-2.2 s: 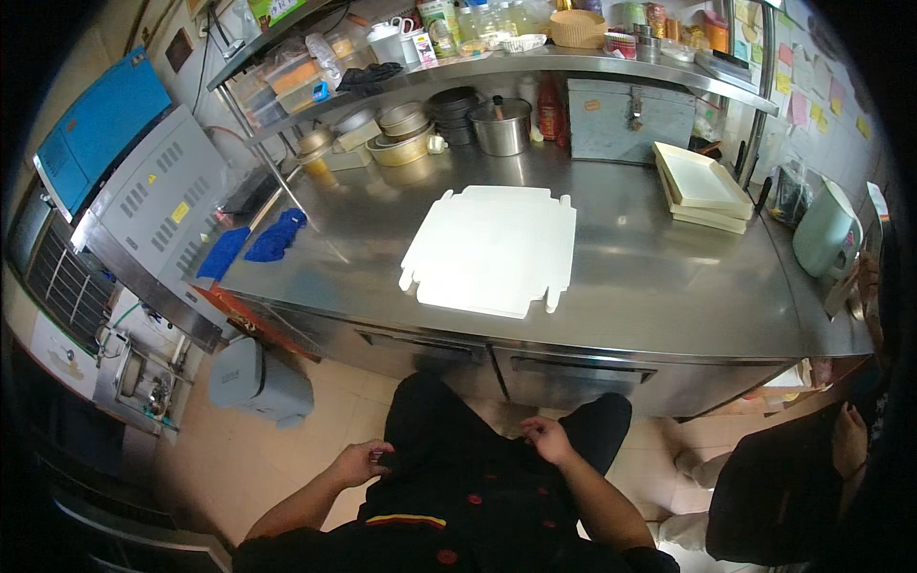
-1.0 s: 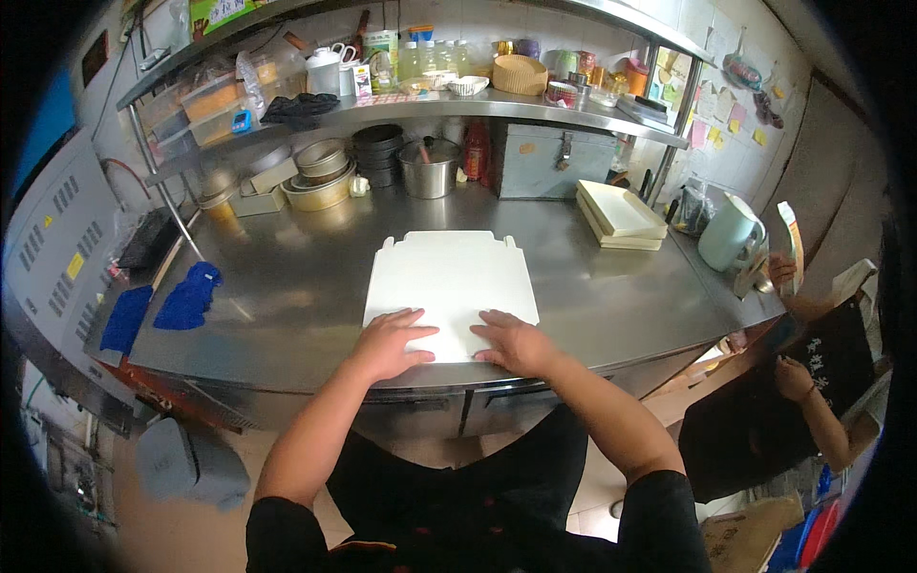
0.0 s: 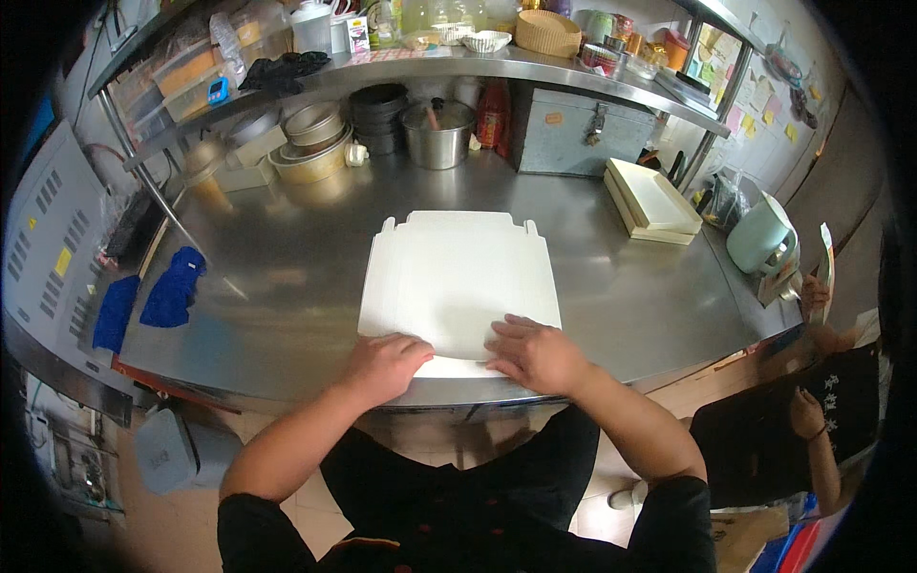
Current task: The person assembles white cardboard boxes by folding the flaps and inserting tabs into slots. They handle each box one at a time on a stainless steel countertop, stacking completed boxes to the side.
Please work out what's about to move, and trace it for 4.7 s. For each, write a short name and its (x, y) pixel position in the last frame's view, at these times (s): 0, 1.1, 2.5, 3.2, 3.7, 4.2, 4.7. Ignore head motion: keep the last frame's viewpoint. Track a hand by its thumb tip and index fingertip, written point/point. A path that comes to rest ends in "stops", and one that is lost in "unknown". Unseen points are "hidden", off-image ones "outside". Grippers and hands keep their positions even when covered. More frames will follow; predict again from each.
white cardboard box: (460, 286) (461, 284) (445, 281) (448, 276) (482, 286) (468, 284) (467, 288)
left hand: (428, 361)/(429, 351) (432, 364)/(437, 345) (423, 310)/(432, 273) (434, 327)/(442, 301) (369, 296)/(391, 280) (443, 358)/(451, 350) (447, 382)/(449, 365)
right hand: (494, 363)/(494, 344) (487, 366)/(486, 344) (449, 310)/(450, 279) (503, 292)/(493, 270) (529, 344)/(518, 329) (495, 360)/(489, 348) (491, 385)/(492, 361)

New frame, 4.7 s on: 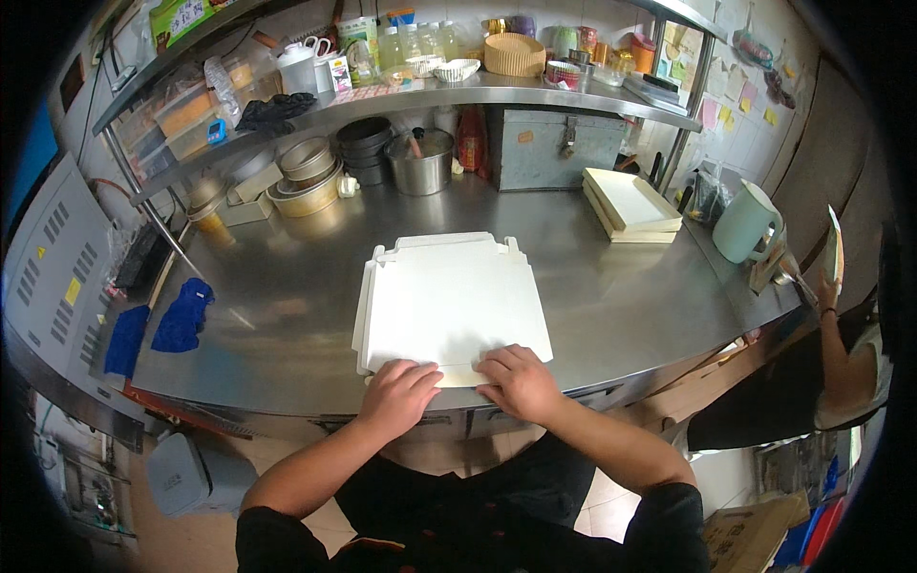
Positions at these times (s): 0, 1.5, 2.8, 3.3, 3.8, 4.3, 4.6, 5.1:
left hand: (439, 392)/(440, 375) (426, 392)/(432, 370) (430, 371)/(437, 361) (455, 319)/(444, 288) (416, 368)/(436, 351) (395, 348)/(407, 338) (427, 369)/(434, 364) (428, 383)/(428, 374)
right hand: (481, 392)/(479, 369) (468, 389)/(473, 362) (464, 378)/(462, 364) (450, 311)/(452, 292) (546, 313)/(536, 289) (499, 376)/(490, 363) (482, 355)/(483, 350) (465, 380)/(470, 370)

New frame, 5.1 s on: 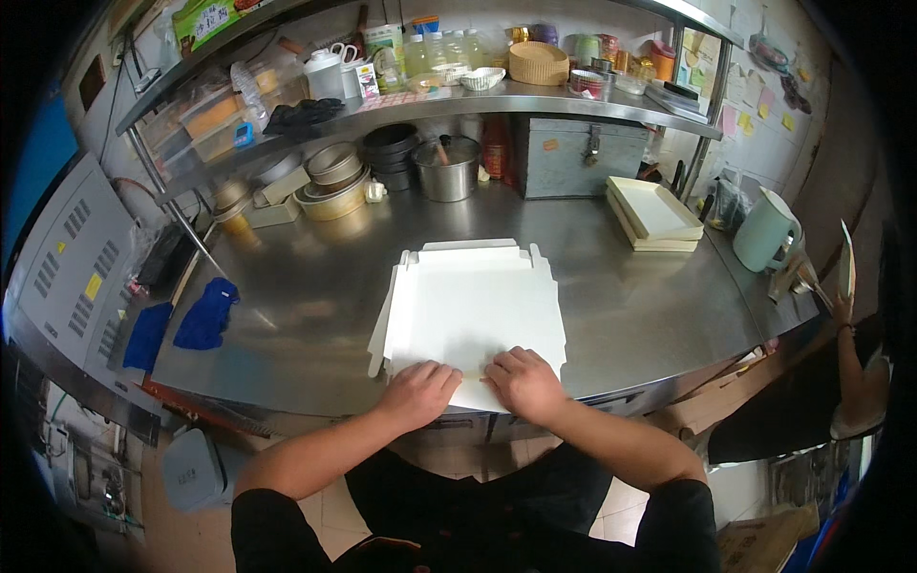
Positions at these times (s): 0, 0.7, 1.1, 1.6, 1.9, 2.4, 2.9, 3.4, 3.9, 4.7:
left hand: (452, 387)/(452, 377) (478, 325)/(475, 294) (463, 370)/(467, 341) (382, 320)/(396, 310) (453, 382)/(462, 372) (452, 382)/(457, 367) (467, 374)/(468, 362) (471, 349)/(471, 337) (465, 341)/(456, 307) (432, 364)/(431, 356)
right hand: (488, 384)/(493, 375) (468, 318)/(477, 293) (524, 322)/(515, 310) (552, 354)/(541, 338) (501, 380)/(497, 367) (490, 383)/(494, 369) (488, 375)/(488, 368) (483, 353)/(483, 342) (485, 334)/(485, 312) (455, 375)/(451, 369)

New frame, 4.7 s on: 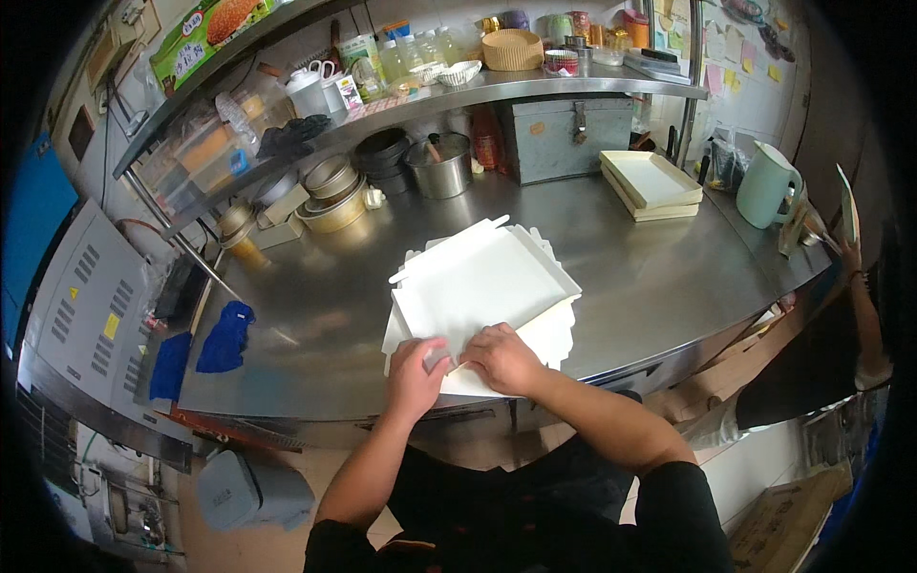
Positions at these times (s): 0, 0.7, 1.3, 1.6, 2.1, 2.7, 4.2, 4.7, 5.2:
left hand: (445, 359)/(443, 351) (456, 371)/(427, 347) (461, 380)/(467, 369) (467, 385)/(465, 370) (466, 386)/(464, 373) (477, 396)/(472, 375) (490, 374)/(476, 358) (487, 372)/(475, 371) (464, 374)/(468, 360)
right hand: (469, 367)/(464, 361) (478, 367)/(472, 359) (485, 382)/(485, 369) (482, 389)/(484, 367) (484, 391)/(484, 372) (488, 385)/(484, 372) (497, 361)/(491, 355) (492, 362)/(489, 353) (497, 377)/(493, 366)

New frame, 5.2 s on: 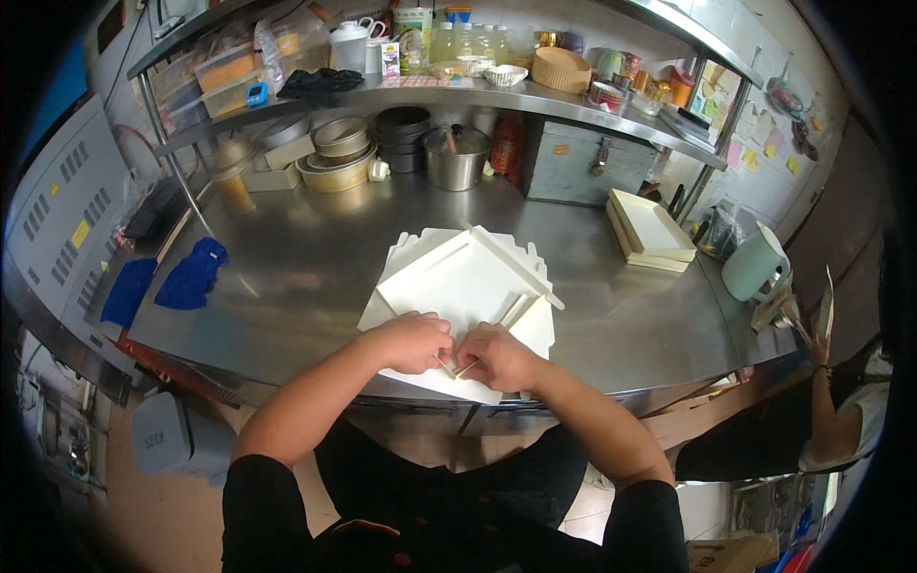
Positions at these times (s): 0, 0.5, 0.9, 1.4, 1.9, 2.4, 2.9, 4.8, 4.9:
white cardboard box: (464, 292) (464, 292) (475, 297) (471, 324) (476, 319) (477, 318) (479, 295) (458, 296) (458, 296)
left hand: (435, 368)/(442, 355) (435, 369)/(438, 365) (438, 375)/(433, 365) (414, 319)/(419, 320) (420, 379)/(423, 355) (423, 367)/(419, 362) (435, 356)/(440, 352) (420, 375)/(427, 355) (423, 372)/(429, 352)
right hand: (468, 378)/(467, 368) (467, 380)/(468, 371) (470, 366)/(476, 353) (469, 373)/(474, 362) (516, 400)/(519, 372) (518, 388)/(517, 378) (472, 355)/(469, 346) (457, 381)/(458, 370) (456, 380)/(458, 370)

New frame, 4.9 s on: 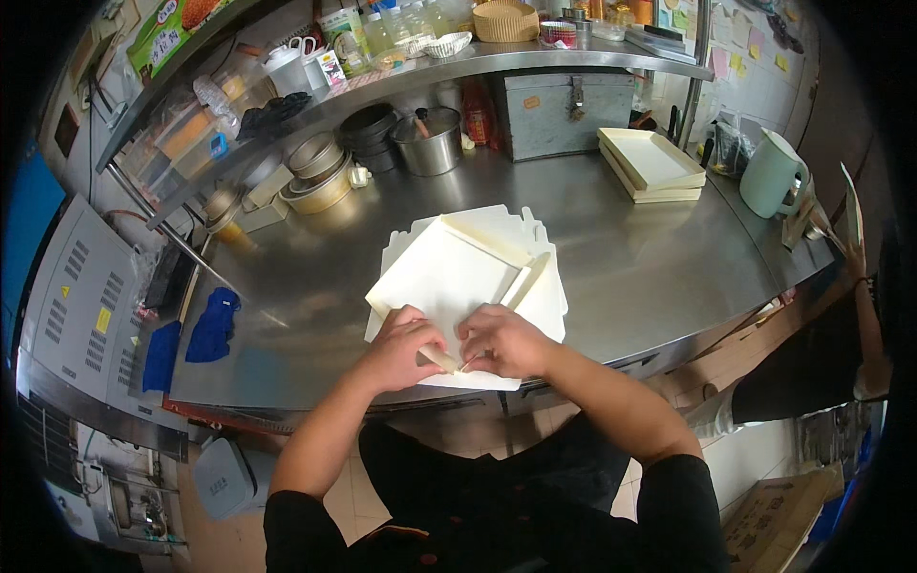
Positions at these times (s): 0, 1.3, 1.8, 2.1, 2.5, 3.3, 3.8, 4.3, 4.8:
white cardboard box: (456, 284) (458, 286) (447, 296) (454, 293) (450, 302) (467, 291) (468, 293) (459, 292) (460, 293)
left hand: (439, 369)/(440, 348) (447, 365)/(447, 353) (431, 356)/(438, 350) (471, 384)/(467, 369) (454, 381)/(442, 378) (452, 377)/(444, 336) (449, 378)/(451, 365) (451, 385)/(453, 365) (455, 392)/(449, 381)
right hand: (472, 371)/(472, 360) (499, 329)/(499, 319) (516, 367)/(482, 347) (497, 373)/(466, 352) (481, 384)/(470, 366) (478, 385)/(454, 364) (470, 388)/(471, 374) (473, 385)/(472, 376) (475, 388)/(467, 368)

